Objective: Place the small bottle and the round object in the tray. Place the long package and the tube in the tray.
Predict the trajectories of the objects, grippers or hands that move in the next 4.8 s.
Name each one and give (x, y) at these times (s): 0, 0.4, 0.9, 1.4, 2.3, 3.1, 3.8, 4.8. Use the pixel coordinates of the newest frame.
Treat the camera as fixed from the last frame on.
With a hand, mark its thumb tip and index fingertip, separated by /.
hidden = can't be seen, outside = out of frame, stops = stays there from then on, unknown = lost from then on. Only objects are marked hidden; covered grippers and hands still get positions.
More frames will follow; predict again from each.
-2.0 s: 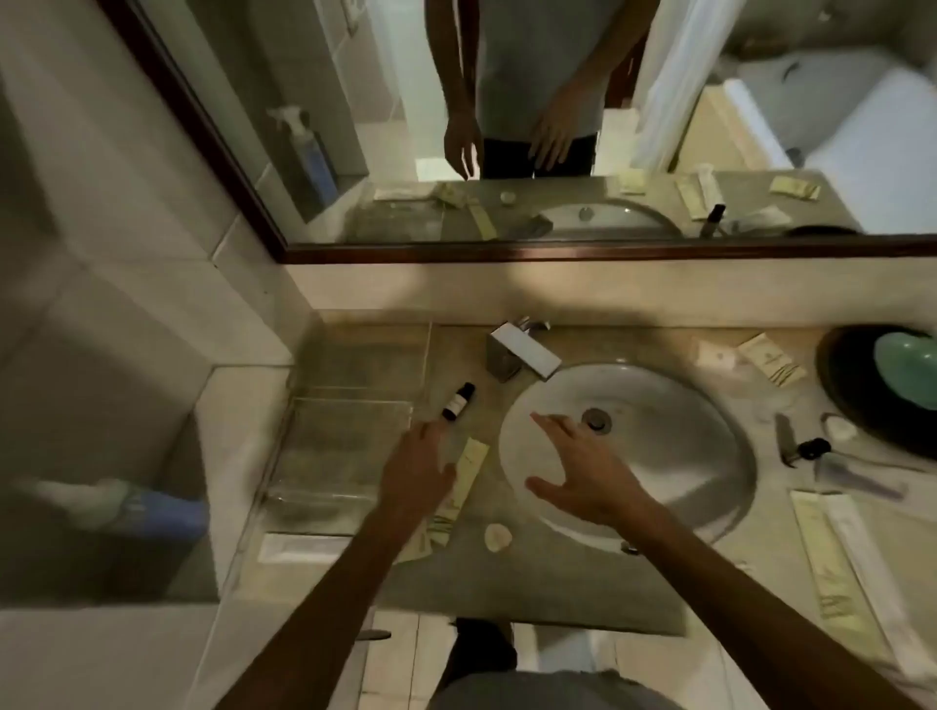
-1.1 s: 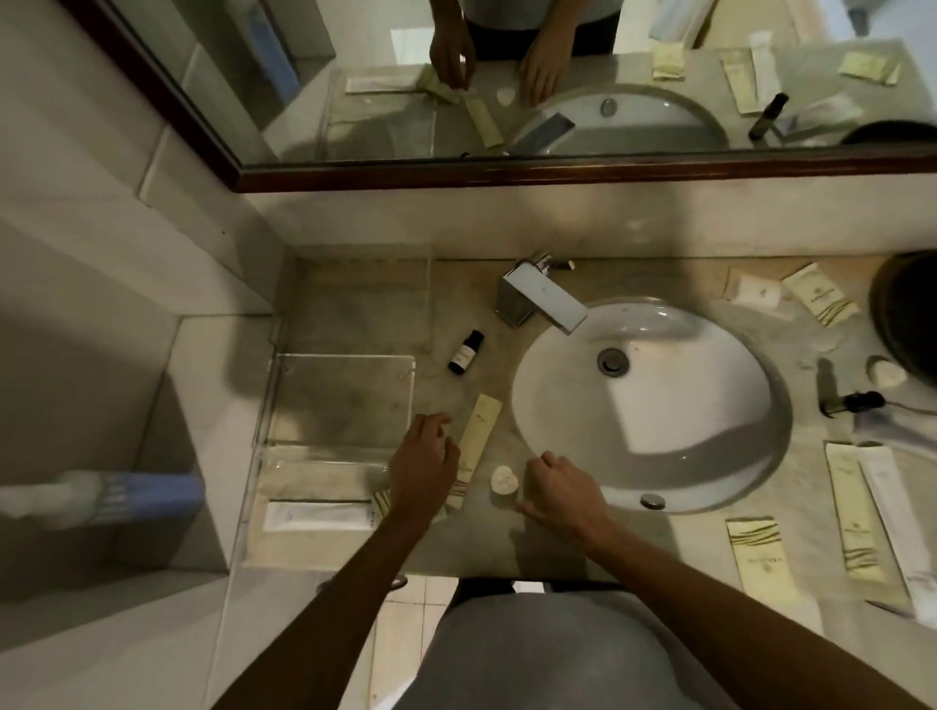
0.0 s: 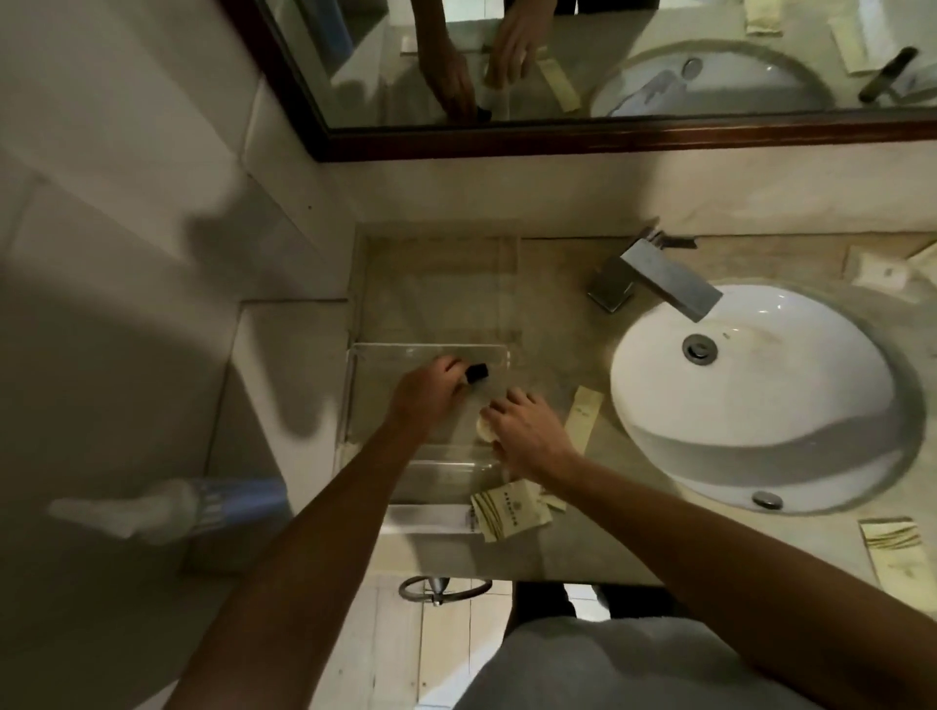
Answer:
long yellow packet: (577, 432) (577, 432) (577, 432) (586, 456) (413, 430) (425, 430) stops
long yellow packet: outside outside outside outside outside outside outside (660, 421)
dark razor in translucent wrapper: outside outside outside outside outside outside outside (815, 447)
left hand: (465, 386)/(466, 368) (466, 373)/(466, 361) (564, 430)/(548, 405) (600, 480)/(575, 437) (400, 437)/(414, 415) outside outside (658, 450)/(653, 402)
right hand: (489, 446)/(481, 413) (487, 450)/(486, 422) (607, 409)/(599, 384) (646, 421)/(638, 395) (614, 427)/(606, 407) outside outside (828, 468)/(829, 441)

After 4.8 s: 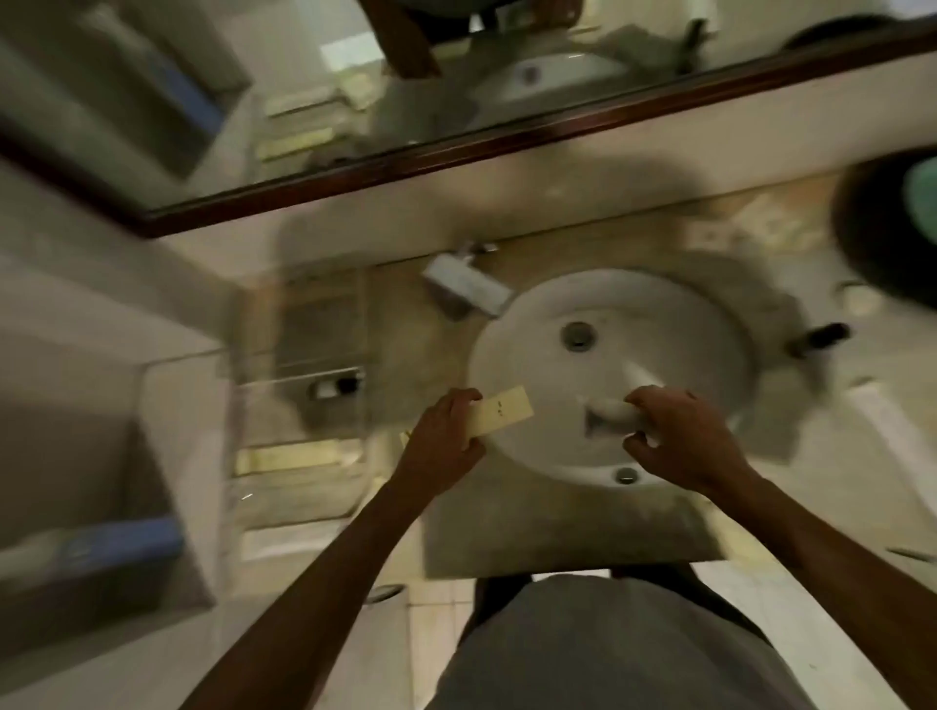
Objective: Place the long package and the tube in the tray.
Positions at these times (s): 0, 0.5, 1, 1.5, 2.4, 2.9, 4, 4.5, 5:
long yellow packet: (476, 417) (278, 430) (297, 430) (315, 427) stops
dark razor in translucent wrapper: (621, 420) (389, 444) (281, 393) (257, 409) (275, 405) stops
yellow striped sachet: (382, 513) (382, 513) (382, 513) (382, 513) (388, 511) (304, 451) (266, 447) (257, 453) (257, 453)
left hand: (480, 444)/(475, 400) (284, 446)/(282, 414) (277, 444)/(275, 415) (236, 440)/(236, 430) (380, 536)/(358, 501) (300, 477)/(283, 449) (258, 448)/(247, 404) (342, 419)/(327, 386) (760, 390)/(756, 344)
right hand: (628, 439)/(630, 413) (385, 459)/(395, 438) (271, 401)/(284, 386) (267, 425)/(267, 389) (401, 452)/(383, 440) (390, 465)/(370, 435) (427, 486)/(409, 458) (483, 458)/(470, 426) (865, 411)/(871, 380)

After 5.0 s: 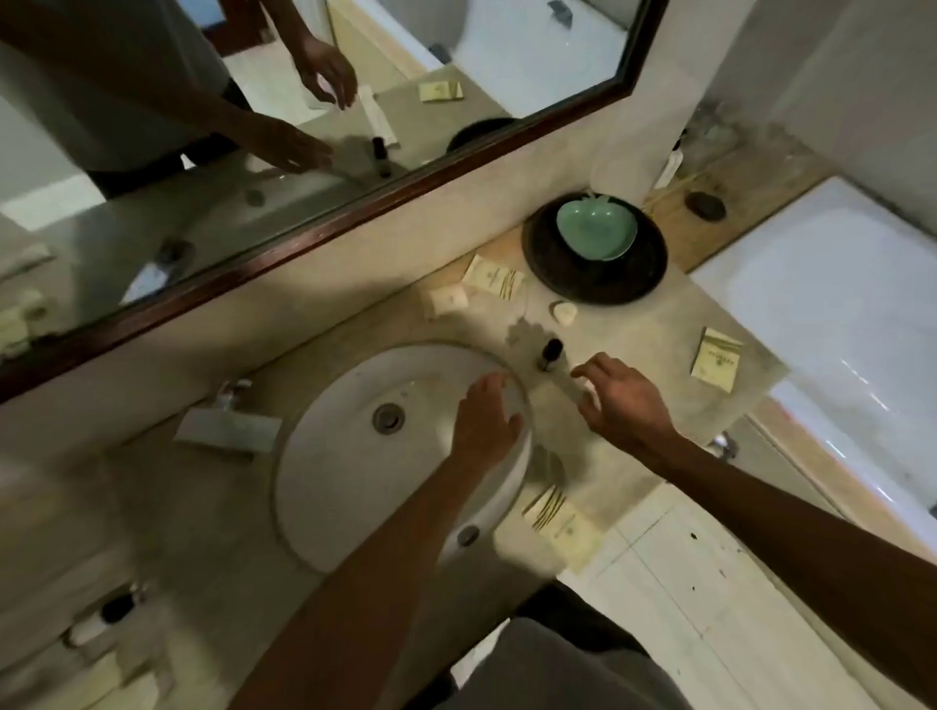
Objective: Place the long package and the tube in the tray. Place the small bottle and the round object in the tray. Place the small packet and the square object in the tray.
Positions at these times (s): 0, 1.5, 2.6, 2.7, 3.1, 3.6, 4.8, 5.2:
small dark bottle with white label: (549, 354) (76, 669) (104, 639) stops
yellow striped sachet: (493, 277) (493, 277) (493, 277) (493, 277) (493, 277) (493, 277) (578, 321) (617, 326)
left hand: (520, 415)/(504, 378) (73, 685)/(73, 659) outside outside outside (452, 415)/(444, 383) (491, 343)/(477, 318) (542, 354)/(542, 321)
right hand: (586, 401)/(580, 377) (132, 696)/(101, 661) (130, 704)/(102, 656) (132, 702)/(104, 655) (157, 685)/(129, 645) (518, 395)/(510, 362) (562, 369)/(570, 345) (715, 381)/(728, 350)

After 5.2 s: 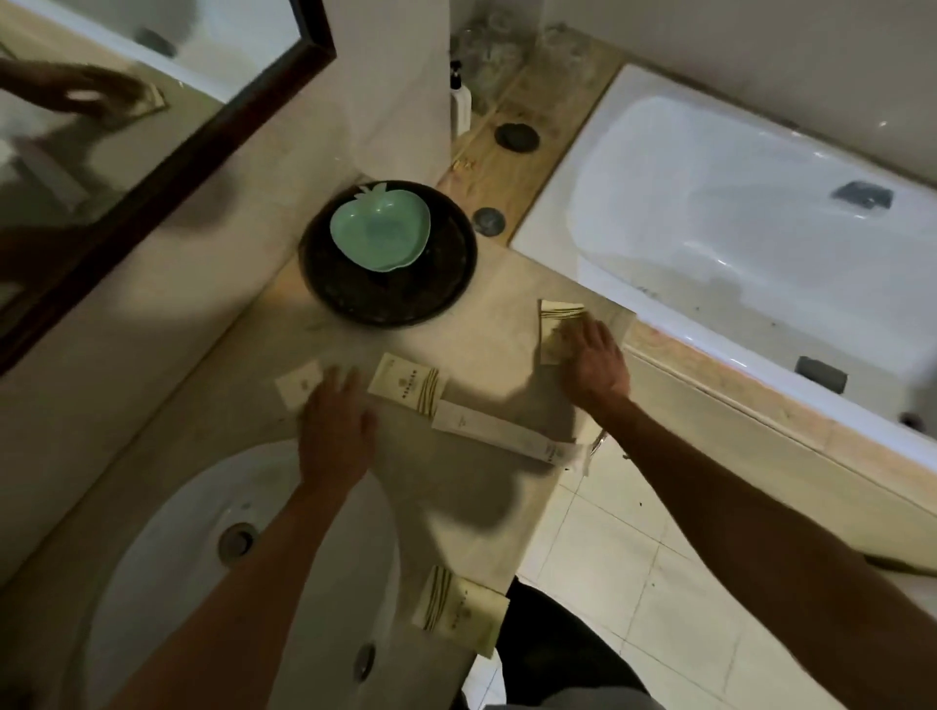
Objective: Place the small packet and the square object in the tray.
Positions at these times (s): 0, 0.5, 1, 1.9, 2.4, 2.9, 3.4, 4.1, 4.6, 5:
yellow striped sachet: (408, 384) (408, 384) (408, 384) (373, 396) (359, 418) outside outside outside outside outside
yellow striped sachet: (561, 332) (456, 346) (459, 370) (406, 386) (394, 400) outside outside outside outside outside
small square white packet: (300, 385) (300, 385) (300, 385) (315, 379) (305, 402) outside outside outside stops
left hand: (368, 412)/(354, 373) (403, 406)/(390, 377) (404, 365)/(377, 338) (330, 404)/(292, 362) (318, 425)/(287, 404) outside outside outside outside outside
right hand: (565, 361)/(569, 319) (466, 360)/(471, 337) (470, 363)/(460, 330) (414, 413)/(394, 360) (397, 433)/(386, 381) outside outside outside outside outside

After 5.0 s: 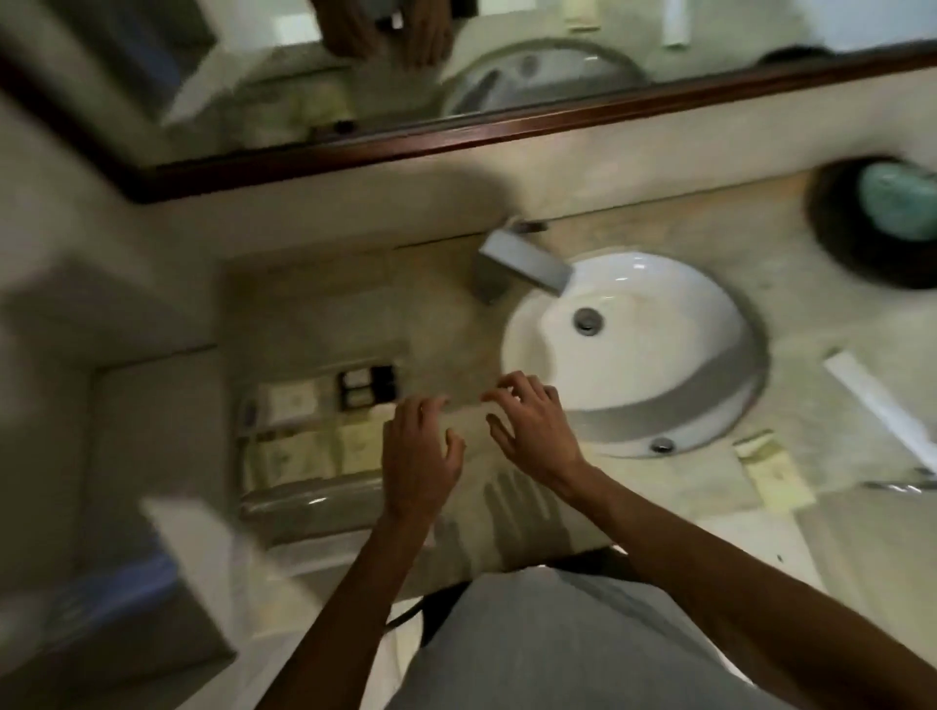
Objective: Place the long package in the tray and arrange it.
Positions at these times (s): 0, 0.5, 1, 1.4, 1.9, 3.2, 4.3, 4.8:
yellow striped sachet: (775, 471) (775, 471) (783, 450) (737, 442) (268, 466) (293, 466) hidden hidden
long white package: (883, 410) (883, 410) (890, 410) (780, 365) (417, 403) (289, 435) (287, 426) (287, 426)
long white package: (340, 549) (340, 549) (340, 549) (340, 549) (340, 549) (340, 549) (318, 453) (309, 451)
left hand: (453, 437)/(443, 403) (784, 439)/(793, 407) (785, 473)/(781, 429) (723, 464)/(730, 441) (329, 432)/(330, 431) (306, 474)/(268, 436) (303, 461)/(274, 414) (311, 441)/(280, 397)
right hand: (491, 420)/(487, 399) (832, 445)/(840, 435) (875, 414)/(897, 409) (775, 381)/(778, 373) (428, 414)/(431, 400) (329, 464)/(330, 411) (337, 438)/(346, 378) (331, 455)/(368, 389)

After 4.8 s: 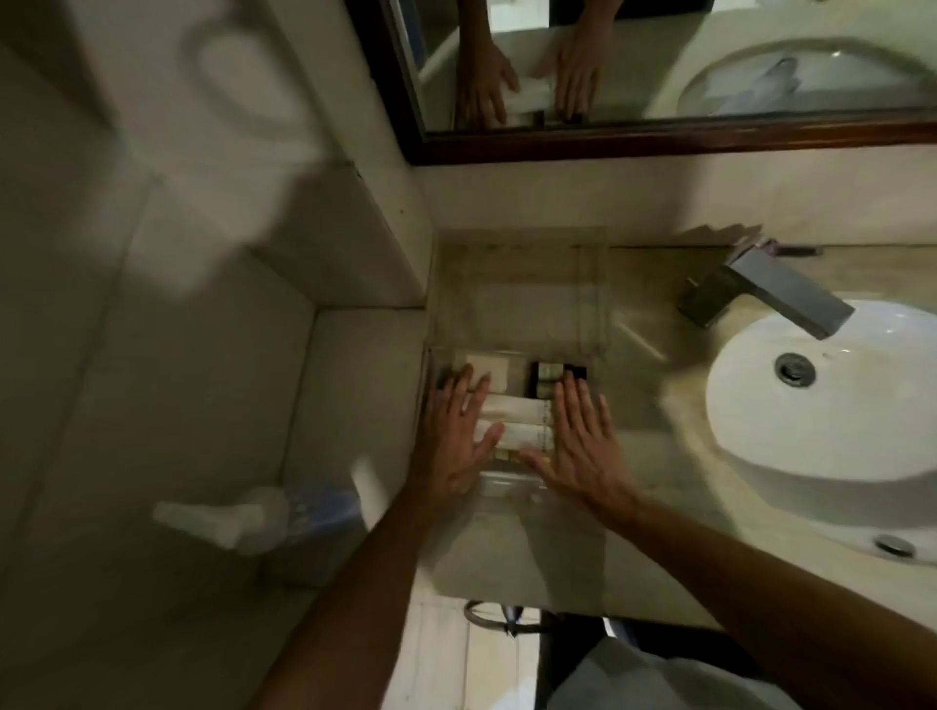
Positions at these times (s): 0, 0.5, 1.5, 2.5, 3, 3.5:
clear acrylic tray: (509, 417) (506, 416) (510, 397) (515, 356) (519, 310) (518, 290)
left hand: (501, 423)/(481, 373) (474, 477)/(420, 400) (464, 469)/(422, 395) (458, 429)/(465, 379) (465, 370)/(464, 317) (466, 350)/(471, 298)
right hand: (522, 444)/(563, 386) (559, 485)/(597, 398) (567, 461)/(594, 370) (592, 425)/(582, 372) (585, 369)/(600, 300) (575, 346)/(589, 283)

